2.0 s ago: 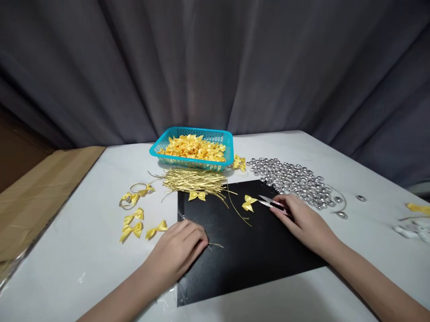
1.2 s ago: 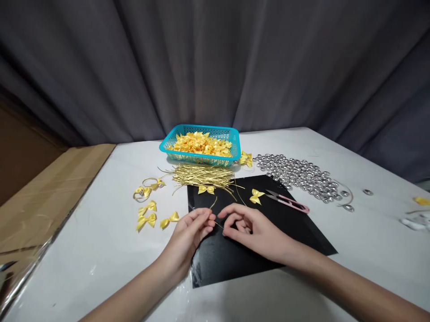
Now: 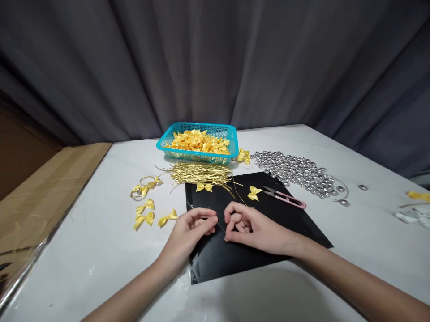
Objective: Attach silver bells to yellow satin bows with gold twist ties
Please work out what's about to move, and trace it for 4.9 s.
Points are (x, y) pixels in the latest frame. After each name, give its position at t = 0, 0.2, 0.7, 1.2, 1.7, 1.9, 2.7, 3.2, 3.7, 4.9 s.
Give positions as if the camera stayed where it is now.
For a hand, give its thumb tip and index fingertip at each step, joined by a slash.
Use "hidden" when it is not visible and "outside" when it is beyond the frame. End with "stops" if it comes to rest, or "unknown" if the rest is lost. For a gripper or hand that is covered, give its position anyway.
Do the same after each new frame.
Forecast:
short gold cord: (219, 224) (219, 224) (211, 218) (209, 215) (220, 226) (213, 236) (222, 207) (229, 212) (239, 204) (241, 203)
left hand: (218, 215)/(217, 214) (219, 219)/(217, 218) (205, 209)/(198, 203) (200, 205)/(192, 198) (220, 230)/(225, 220) (217, 225)/(220, 223) (212, 215)/(211, 222) (219, 226)/(219, 236) (220, 226)/(221, 231) (247, 221)/(236, 220)
right hand: (225, 237)/(227, 225) (224, 239)/(221, 231) (225, 240)/(224, 237) (227, 240)/(226, 236) (224, 234)/(226, 235) (225, 230)/(229, 230) (234, 202)/(238, 203) (239, 192)/(240, 199) (240, 190)/(241, 195) (257, 178)/(257, 186)

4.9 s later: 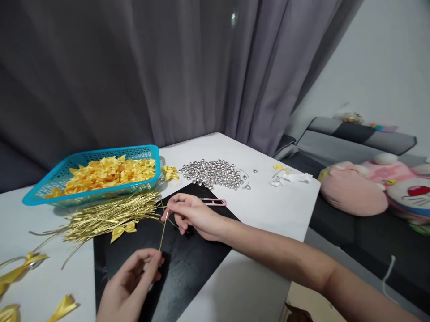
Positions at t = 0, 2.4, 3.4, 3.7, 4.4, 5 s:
short gold cord: (163, 232) (173, 222) (160, 261) stops
left hand: (163, 255)/(160, 255) (159, 251)/(162, 248) (154, 250)/(160, 257) (152, 252)/(161, 249) (145, 254)/(151, 245) (144, 255)/(151, 245)
right hand: (164, 203)/(170, 209) (158, 213)/(166, 215) (223, 152)/(223, 150) unknown

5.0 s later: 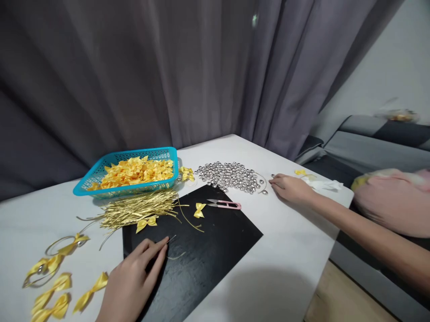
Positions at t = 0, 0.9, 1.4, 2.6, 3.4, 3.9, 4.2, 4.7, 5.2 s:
long gold cord: (282, 183) outside outside (161, 259) (167, 250) (170, 239) (168, 255) (157, 260) (157, 257)
sewing needle: (172, 238) (173, 239) (172, 241) (138, 249) (135, 247) (127, 243) (125, 244) (130, 247) (130, 247)
left hand: (162, 249)/(168, 240) (161, 253)/(165, 239) (162, 252)/(167, 239) (133, 241)/(134, 246) (128, 239)/(128, 248) (114, 237)/(116, 238) (122, 236)/(122, 239) (126, 239)/(126, 245) (126, 240)/(127, 244)
right hand: (270, 187)/(269, 182) outside outside (152, 269)/(166, 262) (166, 256)/(181, 253) (179, 245)/(189, 240) (177, 239)/(180, 227) (137, 250)/(144, 252) (151, 256)/(159, 258)

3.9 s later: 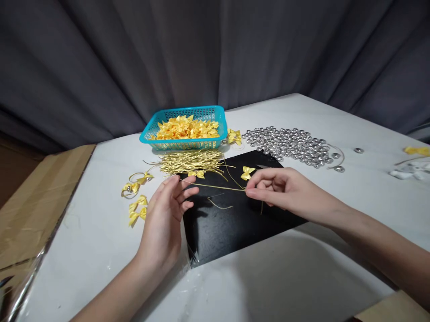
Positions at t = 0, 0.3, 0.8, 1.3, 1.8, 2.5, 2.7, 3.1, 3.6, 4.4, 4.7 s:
long gold cord: (232, 189) (231, 202) (220, 203) (221, 200) (221, 191) (223, 183) (222, 180) (224, 187) (220, 205) (217, 208) (216, 207)
left hand: (181, 176)/(182, 177) (189, 175)/(188, 179) (194, 177)/(192, 184) (193, 179)/(191, 183) (186, 178)/(181, 179) (175, 171)/(169, 174) (174, 171)/(168, 175) (173, 196)/(172, 201) (163, 238)/(169, 231) (158, 240)/(161, 232) (156, 239)/(159, 231)
right hand: (242, 196)/(248, 195) (238, 190)/(236, 183) (203, 190)/(207, 194) (216, 198)/(222, 203) (235, 194)/(247, 199) (263, 190)/(265, 193) (266, 186)/(268, 186) (275, 175)/(277, 178) (265, 183)/(267, 186) (268, 186)/(267, 188) (268, 188)/(267, 190)

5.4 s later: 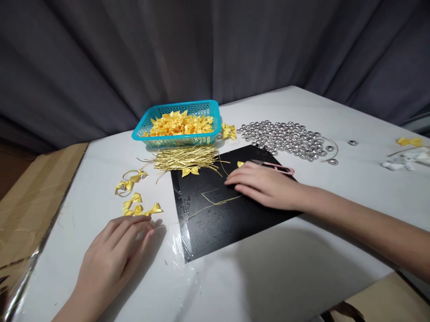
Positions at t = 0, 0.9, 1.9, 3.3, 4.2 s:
long gold cord: (206, 208) (208, 207) (221, 214) (224, 179) (230, 148)
sewing needle: hidden hidden (214, 191) hidden (232, 132)
right hand: (237, 188)/(226, 187) (222, 210)/(208, 195) (270, 180)/(253, 163) (212, 121)/(206, 127) (223, 111)/(217, 112)

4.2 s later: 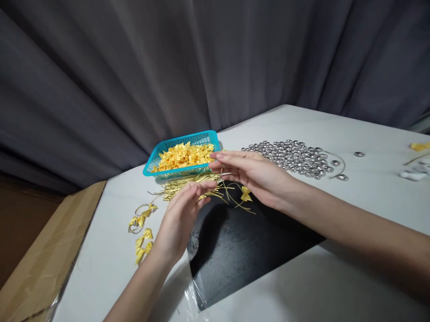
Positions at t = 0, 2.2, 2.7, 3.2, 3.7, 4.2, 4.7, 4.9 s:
long gold cord: (226, 188) (237, 202) (234, 211) (233, 210) (233, 212) (240, 200) stops
right hand: (215, 157)/(210, 158) (223, 158)/(219, 161) (237, 158)/(232, 166) (244, 171)/(243, 173) (235, 205)/(232, 209) (232, 234)/(226, 237) (232, 235)/(225, 237) (235, 230)/(226, 232)

